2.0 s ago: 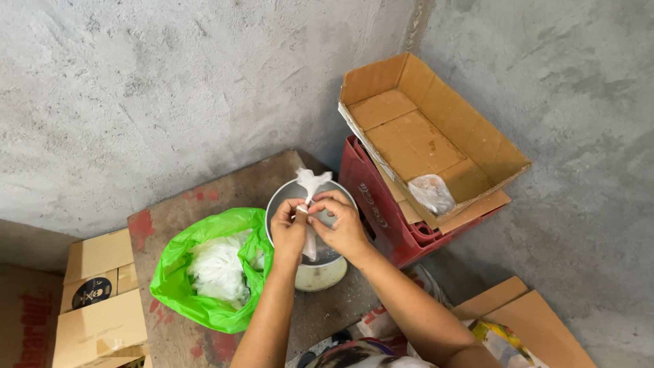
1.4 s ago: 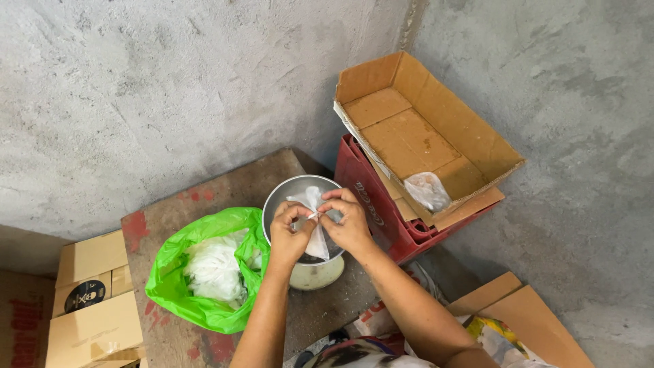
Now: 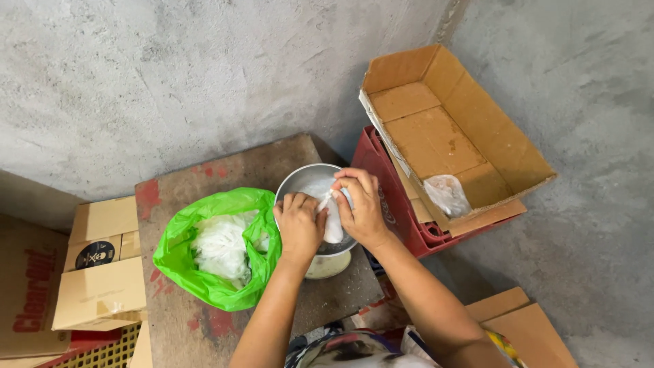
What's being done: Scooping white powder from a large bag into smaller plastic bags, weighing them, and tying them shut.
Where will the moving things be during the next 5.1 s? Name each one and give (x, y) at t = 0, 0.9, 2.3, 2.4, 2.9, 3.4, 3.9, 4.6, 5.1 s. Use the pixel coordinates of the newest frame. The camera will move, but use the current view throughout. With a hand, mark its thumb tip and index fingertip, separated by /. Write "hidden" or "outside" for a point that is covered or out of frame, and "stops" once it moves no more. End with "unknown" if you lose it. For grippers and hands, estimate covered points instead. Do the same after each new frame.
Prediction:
small knotted white bag of powder: (330, 215) (336, 225) outside outside outside outside outside hidden hidden
left hand: (327, 211)/(319, 204) (320, 232)/(316, 214) outside outside outside outside outside outside outside
right hand: (336, 192)/(335, 187) (346, 237)/(353, 222) outside outside outside outside outside outside outside

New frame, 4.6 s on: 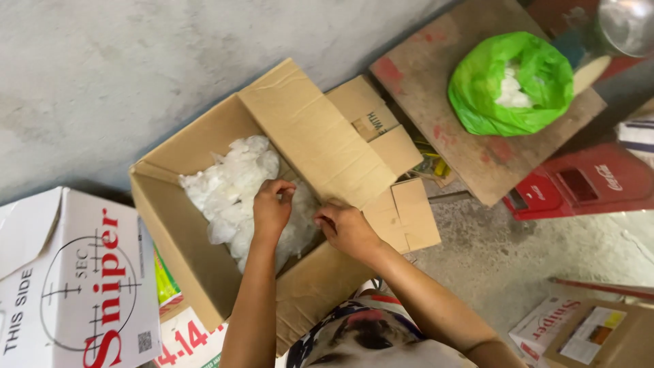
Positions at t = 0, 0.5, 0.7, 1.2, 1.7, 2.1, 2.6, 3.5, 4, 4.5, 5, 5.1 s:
thin translucent plastic bag: hidden hidden hidden hidden hidden hidden hidden (570, 126) (622, 149) outside outside outside
left hand: (292, 190)/(293, 187) (410, 194)/(412, 191) (474, 203)/(477, 198) (612, 247)/(628, 242) outside outside (615, 109)/(617, 99) (555, 131)/(544, 125) (590, 151)/(586, 140) outside/(626, 192) (638, 201)/(621, 194) outside/(647, 187)
right hand: (318, 221)/(317, 218) (426, 206)/(428, 199) (477, 215)/(480, 207) (627, 266)/(639, 259) outside outside (625, 113)/(626, 105) (631, 171)/(616, 167) (653, 134)/outside (652, 194)/(648, 188) outside outside

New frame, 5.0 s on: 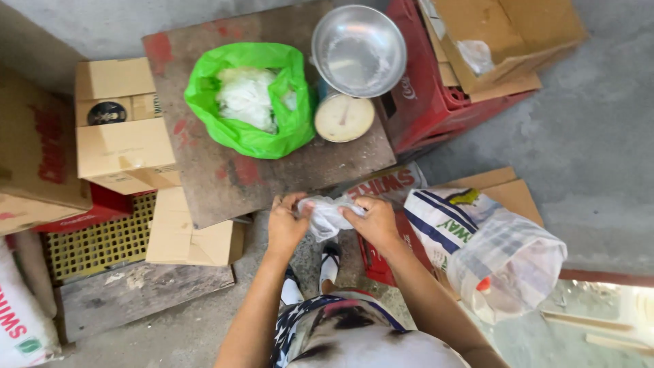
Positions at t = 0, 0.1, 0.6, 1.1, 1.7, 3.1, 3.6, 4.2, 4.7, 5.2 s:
thin translucent plastic bag: (328, 216) (334, 217) (343, 219) (367, 207) (392, 123) (359, 55) (360, 62) stops
red plastic scoop: (483, 284) (483, 284) (483, 284) (483, 284) (483, 284) (483, 284) (483, 284) (483, 284) (473, 269) (500, 254)
left hand: (311, 203)/(301, 193) (333, 210)/(315, 187) (308, 202)/(313, 198) (338, 216)/(344, 205) (367, 124)/(384, 80) (342, 62)/(352, 11) (421, 107)/(438, 59) (520, 282)/(531, 238) (471, 230)/(474, 212) (483, 234)/(486, 217)
right hand: (341, 210)/(354, 211) (345, 208)/(356, 208) (372, 221)/(380, 213) (408, 192)/(401, 184) (452, 141)/(437, 133) (376, 68)/(396, 18) (407, 133)/(434, 87) (511, 295)/(520, 284) (477, 283)/(481, 280) (495, 269)/(496, 265)

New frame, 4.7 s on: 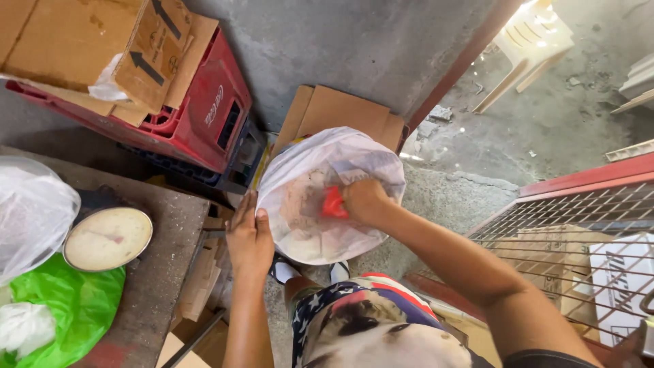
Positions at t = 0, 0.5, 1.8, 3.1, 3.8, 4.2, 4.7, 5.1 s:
red plastic scoop: (335, 202) (328, 178) (334, 220) (324, 200) (355, 209) (333, 203) (361, 201) (340, 201)
left hand: (264, 211)/(256, 192) (270, 205)/(264, 186) (287, 204)/(280, 184) (289, 214)/(278, 195) (307, 242)/(269, 214) (296, 226)/(264, 202) (286, 223)/(256, 201) (292, 225)/(264, 202)
right hand: (349, 207)/(351, 200) (339, 190)/(338, 186) (336, 200)/(340, 205) (336, 208)/(346, 202) (358, 215)/(367, 205) (345, 209)/(353, 200) (365, 198)/(370, 190) (350, 207)/(356, 199)

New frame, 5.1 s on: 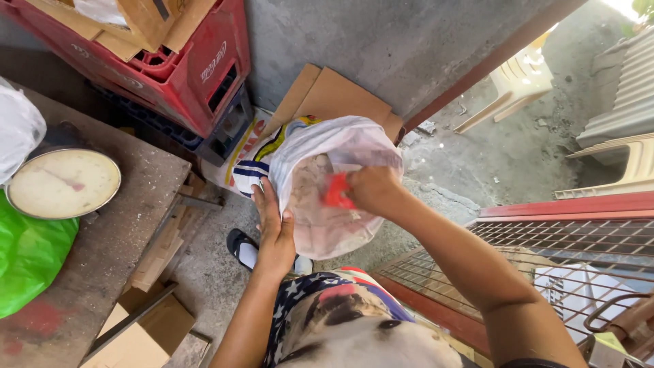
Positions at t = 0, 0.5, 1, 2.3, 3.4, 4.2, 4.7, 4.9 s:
thin translucent plastic bag: (17, 128) (17, 128) (17, 128) (17, 128) outside outside stops
red plastic scoop: (338, 191) (326, 197) (320, 195) (368, 207) outside (134, 148) (340, 196) (374, 209)
left hand: (288, 208)/(262, 179) (291, 210)/(264, 183) (291, 209)/(264, 181) (283, 206)/(263, 177) outside outside (249, 229)/(217, 203) (289, 234)/(246, 213)
right hand: (346, 199)/(353, 192) (333, 203)/(344, 197) (328, 202)/(339, 197) (400, 212)/(404, 206) outside (156, 122)/(164, 136) (380, 188)/(380, 199) (396, 201)/(404, 207)

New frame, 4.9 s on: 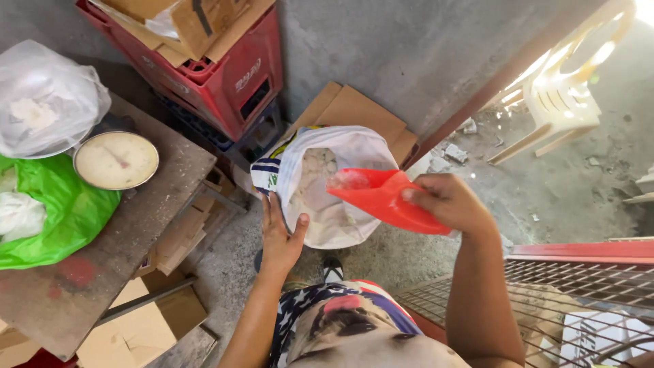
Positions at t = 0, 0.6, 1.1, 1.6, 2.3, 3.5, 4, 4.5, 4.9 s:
red plastic scoop: (386, 198) (321, 187) (329, 182) (326, 185) (341, 186) (336, 192) (384, 205) (346, 207) (219, 159)
left hand: (305, 215)/(271, 192) (303, 214)/(271, 200) (309, 213)/(279, 198) (306, 212)/(279, 197) (308, 211)/(282, 198) (310, 212)/(282, 199) (311, 218)/(278, 200) (270, 222)/(235, 203) (125, 205)/(74, 192)
right hand: (407, 192)/(416, 201) (326, 188)/(336, 188) (336, 188)/(345, 184) (332, 193)/(343, 189) (346, 193)/(358, 187) (344, 196)/(350, 191) (404, 204)/(413, 199) (377, 199)/(380, 196) (246, 147)/(263, 147)

